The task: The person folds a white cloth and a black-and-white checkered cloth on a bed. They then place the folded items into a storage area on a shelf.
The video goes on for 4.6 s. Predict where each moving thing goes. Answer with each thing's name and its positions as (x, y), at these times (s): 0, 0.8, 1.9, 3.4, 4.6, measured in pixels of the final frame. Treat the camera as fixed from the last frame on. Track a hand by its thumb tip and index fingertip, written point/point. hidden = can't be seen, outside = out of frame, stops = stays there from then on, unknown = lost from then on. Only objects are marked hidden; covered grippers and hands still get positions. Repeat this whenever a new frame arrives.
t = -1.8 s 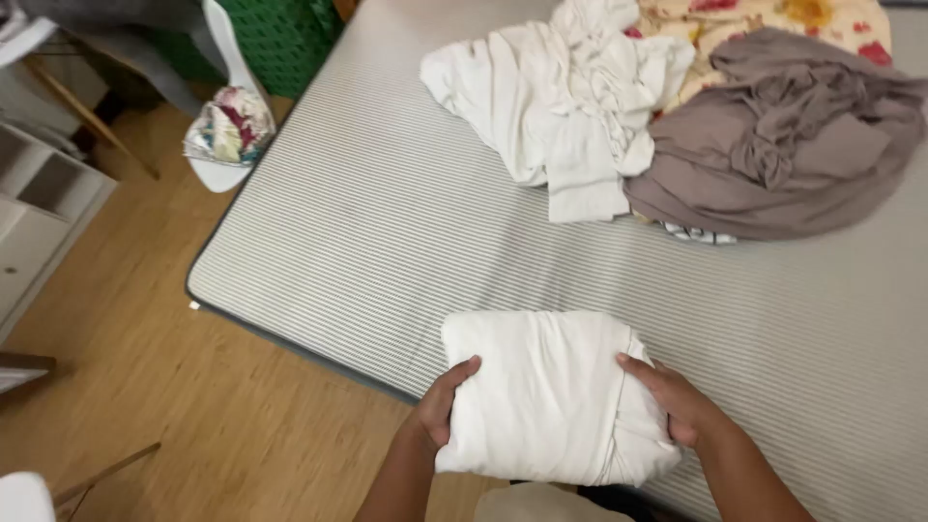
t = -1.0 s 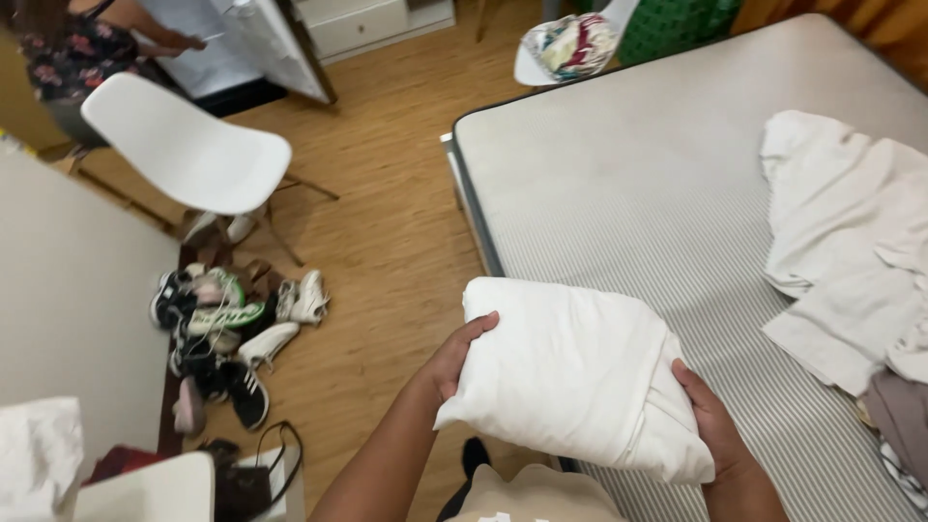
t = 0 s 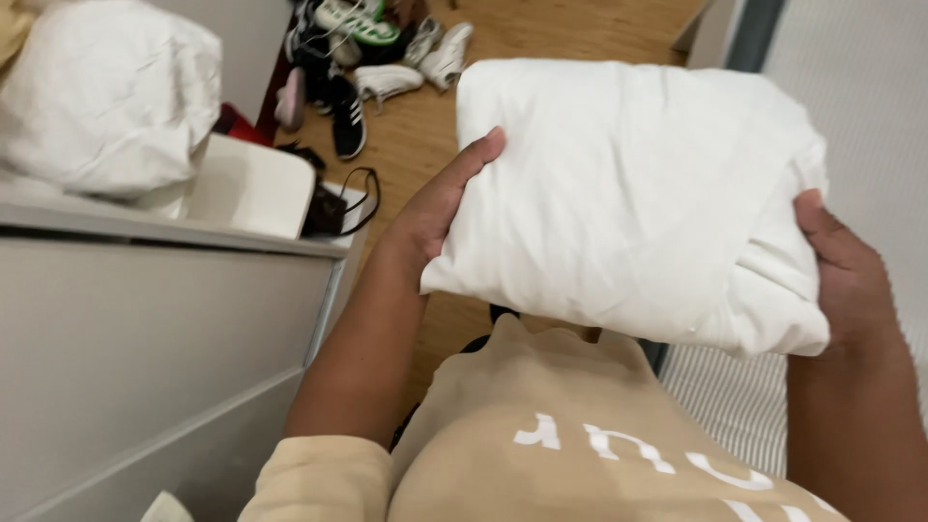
folded white sheet bundle: (631, 203) (493, 142) (303, 190) (85, 155) (187, 194)
left hand: (499, 137)/(530, 152) (337, 95)/(386, 106) (156, 255)/(203, 256) outside (84, 227)/(49, 247)
right hand: (807, 196)/(744, 175) (592, 92)/(571, 96) (322, 95)/(320, 121) (83, 75)/(69, 82) (151, 155)/(136, 133)

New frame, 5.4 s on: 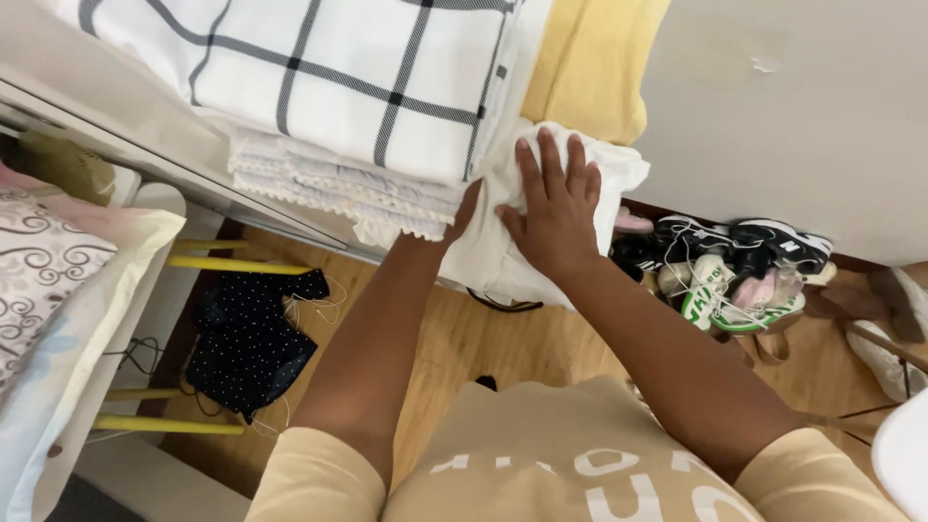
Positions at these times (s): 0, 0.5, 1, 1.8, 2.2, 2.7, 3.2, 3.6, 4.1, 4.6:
folded white sheet bundle: (529, 218) (524, 263) (512, 256) (421, 202) (421, 202) (421, 202) (421, 202) (421, 202) hidden hidden
left hand: (397, 238)/(380, 216) (392, 236)/(379, 217) (457, 152)/(443, 139) (461, 219)/(407, 188) (463, 292)/(409, 241) (362, 417)/(289, 378) outside outside outside unknown
right hand: (500, 211)/(522, 142) (493, 228)/(508, 165) (493, 237)/(504, 176) (485, 298)/(493, 236) (494, 318)/(500, 252) (394, 417)/(379, 350) outside outside outside outside

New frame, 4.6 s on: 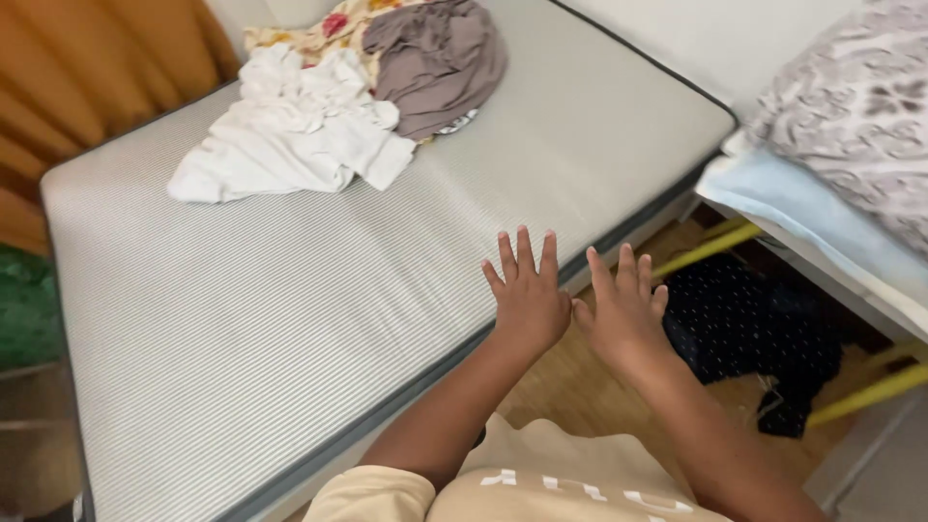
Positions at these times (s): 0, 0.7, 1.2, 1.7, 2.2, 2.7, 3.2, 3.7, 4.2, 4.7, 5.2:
small white rectangular cloth: (368, 149) (368, 149) (368, 149) (368, 149) (368, 149) (368, 149) (368, 149) (368, 149) (339, 176) (382, 211) (373, 213)
left hand: (568, 298)/(547, 236) (467, 249)/(447, 200) (430, 235)/(409, 195) (414, 201)/(392, 170) (409, 204)/(388, 189) (400, 208)/(383, 196) (403, 198)/(387, 189) (400, 195)/(388, 184) (382, 197)/(379, 195) (414, 257)/(417, 262) (402, 261)/(397, 266)
right hand: (577, 304)/(595, 251) (480, 260)/(484, 209) (440, 242)/(437, 199) (418, 202)/(413, 173) (408, 205)/(400, 183) (404, 204)/(397, 184) (409, 205)/(397, 186) (406, 204)/(394, 187) (404, 211)/(399, 201) (400, 238)/(393, 242) (406, 244)/(394, 249)

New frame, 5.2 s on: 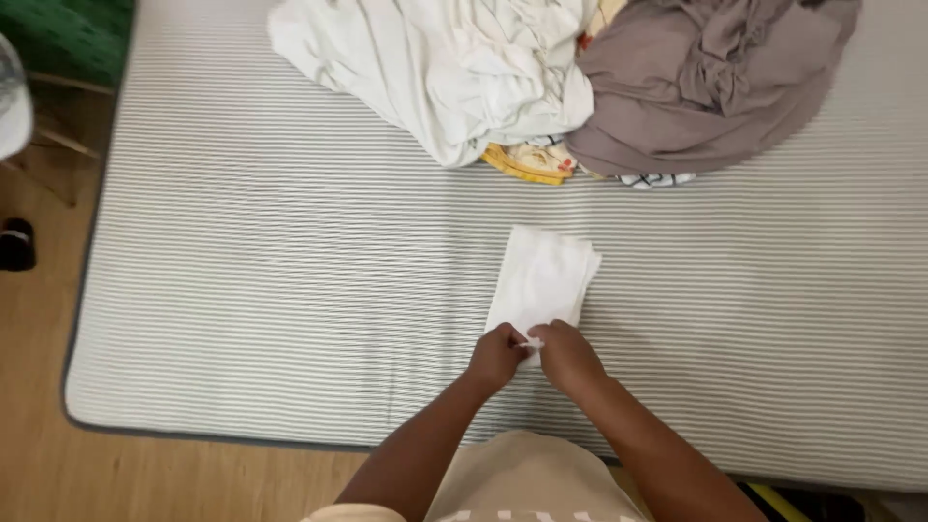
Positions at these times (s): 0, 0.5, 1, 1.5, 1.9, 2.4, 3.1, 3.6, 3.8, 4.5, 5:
small white rectangular cloth: (541, 286) (522, 323) (561, 308) (534, 399) (607, 346) (600, 324) (607, 328) (602, 264) (554, 314) (573, 347) (573, 347)
left hand: (529, 345)/(519, 343) (481, 306)/(481, 312) (462, 272)/(467, 271) (586, 344)/(590, 350) (467, 280)/(482, 285) (470, 303)/(479, 278) (461, 233)/(470, 212) (382, 318)/(383, 292) (380, 378)/(366, 358) (603, 352)/(610, 319) (592, 348)/(596, 316)
right hand: (550, 342)/(531, 329) (577, 332)/(566, 324) (665, 310)/(666, 291) (598, 359)/(595, 345) (807, 323)/(800, 318) (774, 355)/(775, 347) (829, 308)/(827, 294) (786, 390)/(802, 369) (731, 438)/(754, 428) (643, 335)/(647, 312) (686, 346)/(700, 329)

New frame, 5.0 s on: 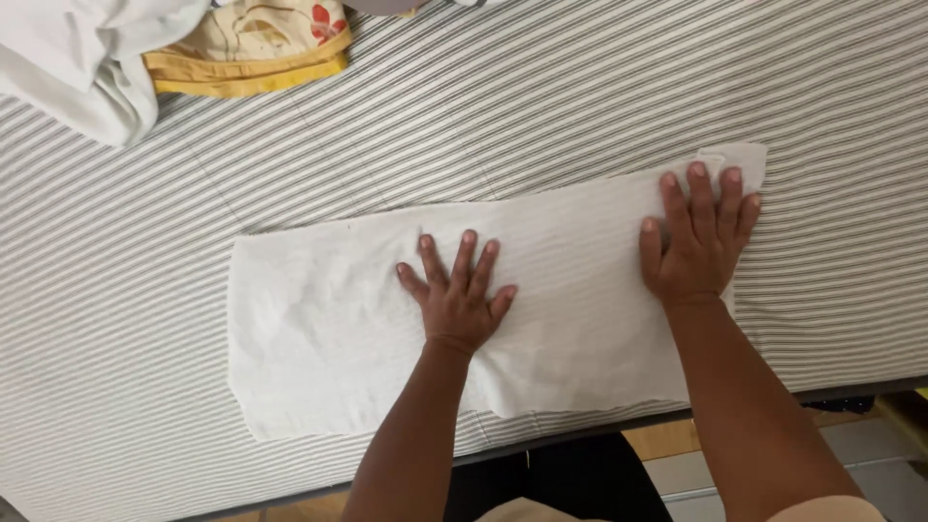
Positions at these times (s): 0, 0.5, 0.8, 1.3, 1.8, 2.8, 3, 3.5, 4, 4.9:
small white rectangular cloth: (500, 297) (500, 297) (589, 141) (582, 79) (582, 79) (567, 112) (573, 130) (600, 134) (554, 123) (577, 143)
left hand: (515, 288)/(497, 243) (517, 249)/(490, 197) (556, 125)/(525, 63) (581, 145)/(572, 88) (556, 169)/(545, 118) (520, 257)/(522, 225) (489, 222)/(490, 201) (464, 206)/(459, 194) (324, 234)/(285, 216) (398, 230)/(396, 228)
right hand: (652, 219)/(667, 177) (726, 132)/(755, 79) outside (707, 94)/(744, 34) (723, 22)/outside (532, 109)/(545, 61) (530, 112)/(543, 61) (532, 110)/(547, 63) (549, 102)/(548, 58) (541, 105)/(542, 60)

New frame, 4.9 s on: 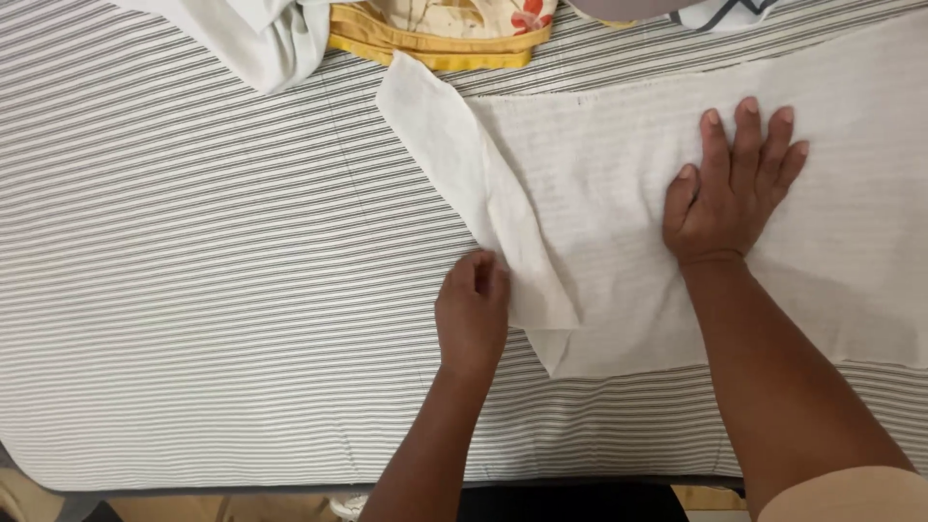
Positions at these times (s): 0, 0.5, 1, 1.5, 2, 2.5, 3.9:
small white rectangular cloth: (740, 225) (740, 220) (724, 231) (610, 218) stops
left hand: (502, 266)/(497, 260) (474, 314)/(469, 314) (442, 345)/(435, 355) (476, 256)/(457, 220) (450, 253)/(425, 212) (450, 251)/(424, 209) (446, 272)/(394, 231)
right hand: (695, 165)/(711, 115) (696, 168)/(712, 119) (701, 166)/(716, 117) (696, 164)/(709, 115) (694, 166)/(721, 113) (602, 194)/(607, 148) (604, 337)/(613, 300)

